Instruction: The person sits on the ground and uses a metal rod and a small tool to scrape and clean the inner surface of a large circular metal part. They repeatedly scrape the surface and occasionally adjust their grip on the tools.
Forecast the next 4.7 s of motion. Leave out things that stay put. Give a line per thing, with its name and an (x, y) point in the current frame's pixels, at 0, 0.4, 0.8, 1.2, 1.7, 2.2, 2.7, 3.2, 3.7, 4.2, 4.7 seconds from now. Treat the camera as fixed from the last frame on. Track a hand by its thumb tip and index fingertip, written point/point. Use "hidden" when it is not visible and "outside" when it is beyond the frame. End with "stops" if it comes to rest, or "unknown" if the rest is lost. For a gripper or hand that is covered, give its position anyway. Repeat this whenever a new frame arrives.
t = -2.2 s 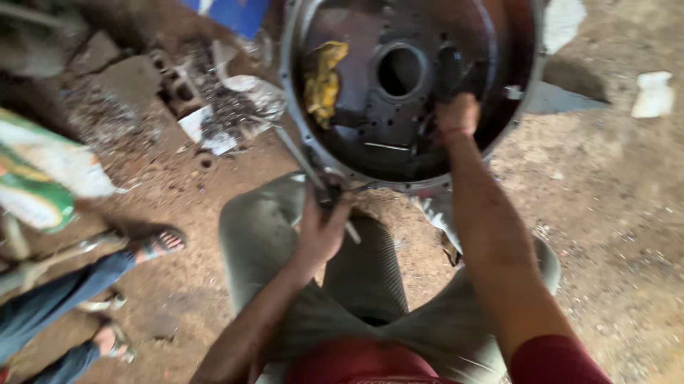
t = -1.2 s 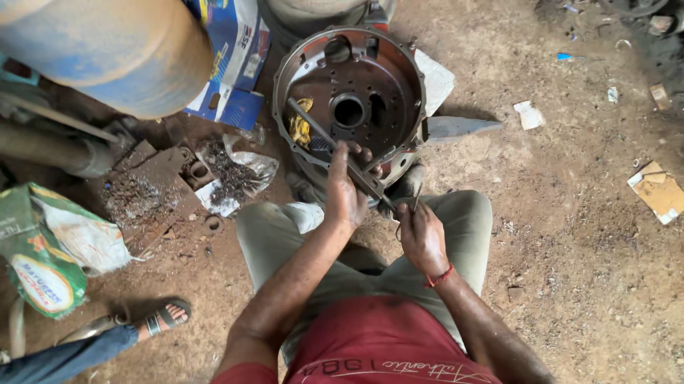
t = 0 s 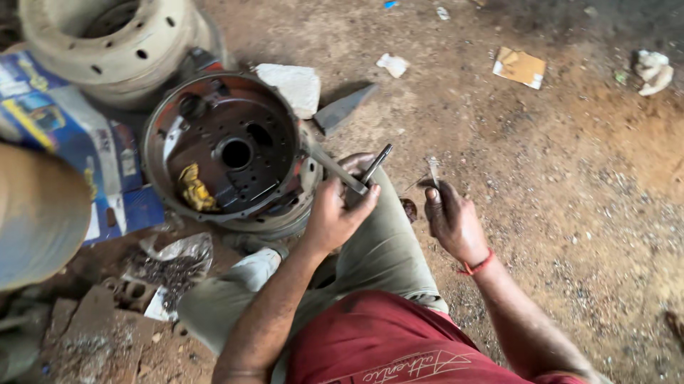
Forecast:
metal tap wrench with tap: (354, 186) (390, 184) (402, 189) (409, 179) (409, 182) (402, 186) (334, 210) (382, 206) (410, 178) (399, 186) (358, 200)
thin bent wire pick: (436, 183) (438, 179) (450, 185) (459, 180) (461, 175) (523, 159) (499, 172) (476, 185) (465, 195) (518, 186) hidden
left hand: (375, 191)/(368, 159) (409, 190)/(409, 156) (422, 195)/(423, 161) (426, 189)/(428, 158) (419, 193)/(426, 157) (421, 193)/(418, 186) (362, 211)/(361, 189) (386, 209)/(405, 182) (415, 192)/(433, 177) (404, 189)/(422, 182) (372, 202)/(376, 178)
right hand: (429, 193)/(426, 185) (452, 202)/(447, 177) (463, 209)/(456, 184) (471, 202)/(461, 178) (473, 198)/(467, 174) (526, 173)/(525, 165) (478, 215)/(479, 215) (479, 201)/(481, 185) (474, 217)/(470, 192) (520, 194)/(521, 181) (497, 199)/(493, 198)

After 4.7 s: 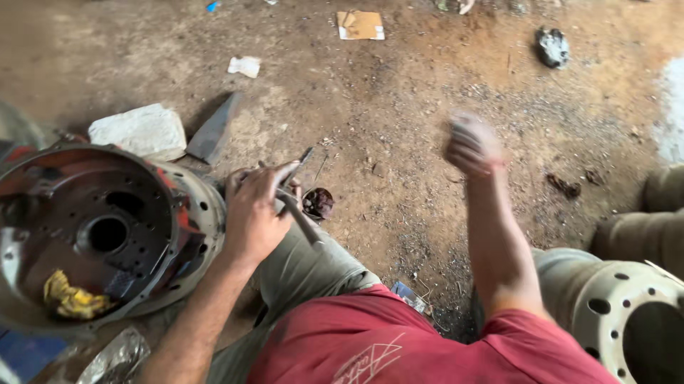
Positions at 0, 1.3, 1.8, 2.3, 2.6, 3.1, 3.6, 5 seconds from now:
metal tap wrench with tap: (282, 196) (329, 167) (329, 167) (332, 167) (328, 173) (329, 172) (325, 173) (323, 172)
thin bent wire pick: hidden (366, 147) (364, 147) (363, 149) (386, 113) (362, 144) (390, 111) (351, 142)
left hand: (299, 191)/(293, 167) (315, 139)/(323, 140) (321, 142)/(325, 145) (322, 144)/(326, 144) (318, 148)/(322, 150) (320, 148)/(323, 149) (312, 148)/(318, 148) (320, 147)/(338, 151)
right hand: (435, 140)/(431, 141) (388, 167)/(371, 144) (387, 172)/(368, 147) (387, 170)/(369, 147) (397, 131)/(388, 113) (386, 169)/(368, 145) (402, 133)/(395, 111) (365, 173)/(352, 141)

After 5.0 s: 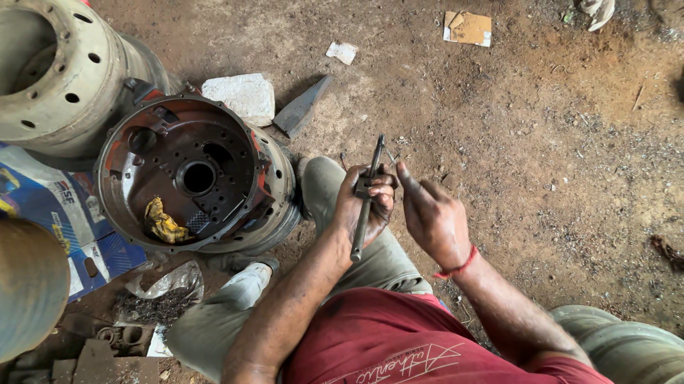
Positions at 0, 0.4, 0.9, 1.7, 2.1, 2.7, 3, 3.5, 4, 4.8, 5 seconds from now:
metal tap wrench with tap: (364, 188) (362, 187) (356, 193) (363, 191) (366, 180) (352, 195) (347, 193) (339, 199) (203, 304) (252, 291) (245, 292)
thin bent wire pick: (397, 163) (394, 157) (553, 102) (441, 146) (449, 161) (447, 154) (426, 177) (453, 164) (350, 178) (256, 191) (260, 204)
left hand: (365, 164)/(382, 170) (364, 166)/(375, 172) (360, 170)/(379, 173) (369, 168)/(391, 175) (385, 172)/(376, 164) (366, 196)/(379, 210) (362, 204)/(374, 217) (347, 206)/(356, 213) (175, 293)/(170, 291) (244, 282)/(241, 283) (233, 286)/(235, 285)
right hand: (405, 193)/(398, 162) (400, 183)/(394, 154) (551, 130)/(543, 121) (453, 170)/(449, 149) (455, 183)/(451, 157) (462, 175)/(445, 154) (462, 192)/(428, 176) (451, 170)/(445, 165) (293, 230)/(284, 224) (240, 199)/(239, 197) (243, 203)/(239, 203)

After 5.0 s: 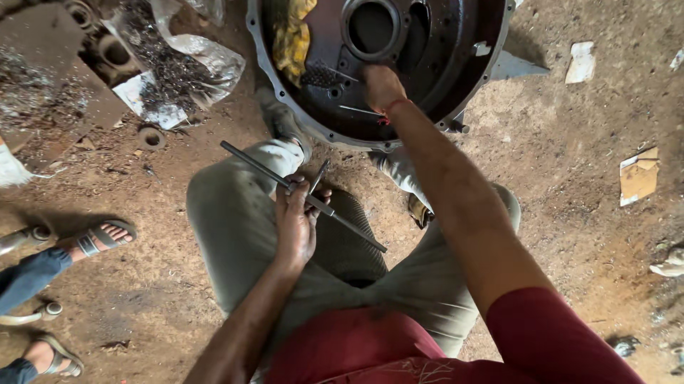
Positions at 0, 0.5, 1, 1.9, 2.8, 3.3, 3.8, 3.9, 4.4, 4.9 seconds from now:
metal tap wrench with tap: (307, 198) (393, 157) (407, 158) (402, 163) (411, 153) (409, 147) (410, 147) (411, 155) (408, 125) (405, 134)
thin bent wire pick: (355, 80) (383, 86) stops
left hand: (303, 181)/(299, 174) (400, 148)/(391, 163) (412, 141)/(398, 152) (393, 161)/(395, 156) (405, 139)/(398, 143) (414, 150)/(405, 144) (402, 149)/(398, 141) (413, 152)/(408, 135) (404, 141)/(402, 119) (416, 136)/(396, 74)
right hand: (364, 77)/(360, 70) (401, 185)/(405, 167) (407, 177)/(404, 174) (422, 170)/(413, 155) (419, 172)/(413, 165) (411, 173)/(405, 171) (416, 153)/(415, 147) (413, 158)/(413, 160) (416, 155)/(416, 148) (393, 166)/(379, 171)

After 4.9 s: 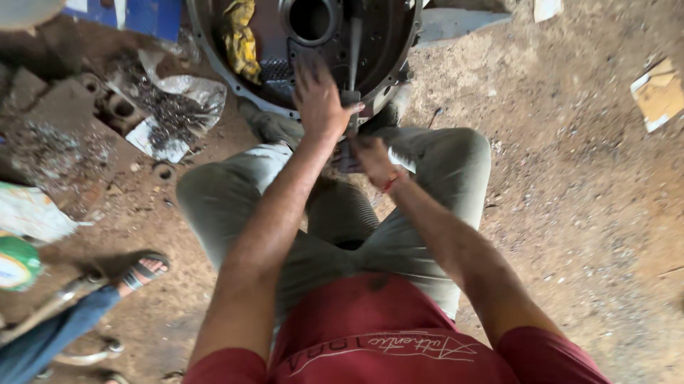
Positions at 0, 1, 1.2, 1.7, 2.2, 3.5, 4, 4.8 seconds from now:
metal tap wrench with tap: (351, 105) (340, 115) (342, 114) (346, 117) (343, 119) (349, 116) (350, 117) (340, 106)
left hand: (361, 104)/(323, 54) (347, 170)/(345, 165) (314, 114)/(304, 122) (334, 130)/(325, 124) (337, 126)/(328, 114) (348, 122)/(355, 110) (347, 130)/(353, 133) (322, 77)/(313, 71)
right hand: (349, 136)/(341, 145) (453, 99)/(448, 97) (456, 99)/(450, 98) (486, 107)/(478, 105) (475, 102)/(468, 100) (466, 102)/(459, 100) (463, 100)/(457, 98) (380, 146)/(383, 151)

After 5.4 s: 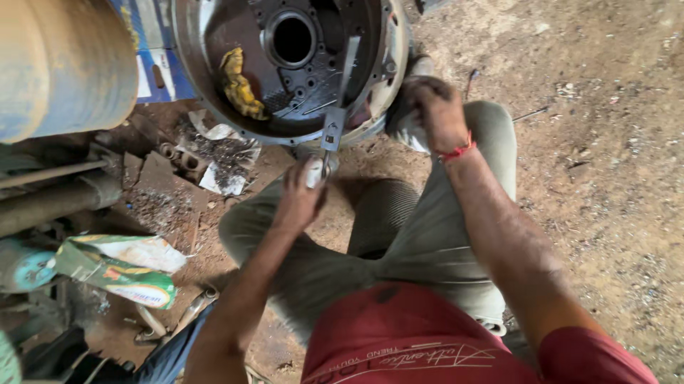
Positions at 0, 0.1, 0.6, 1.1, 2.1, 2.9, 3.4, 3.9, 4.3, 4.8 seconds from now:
metal tap wrench with tap: (333, 129) (339, 128) (339, 126) (340, 122) (348, 143) (326, 155) (360, 139) (347, 134) (338, 144) (325, 149)
left hand: (326, 194)/(323, 181) (310, 185)/(304, 167) (269, 98)/(255, 92) (388, 65)/(372, 37) (351, 186)/(354, 192) (356, 135)/(353, 113) (329, 107)/(330, 94) (308, 158)/(313, 168) (287, 142)/(292, 149) (379, 123)/(386, 111)
right hand: (411, 90)/(403, 90) (417, 88)/(410, 84) (374, 139)/(380, 128) (380, 176)/(367, 169) (349, 116)/(328, 94) (339, 190)/(336, 182) (395, 169)/(390, 169) (382, 131)/(384, 118) (382, 148)/(393, 145) (287, 169)/(296, 169)

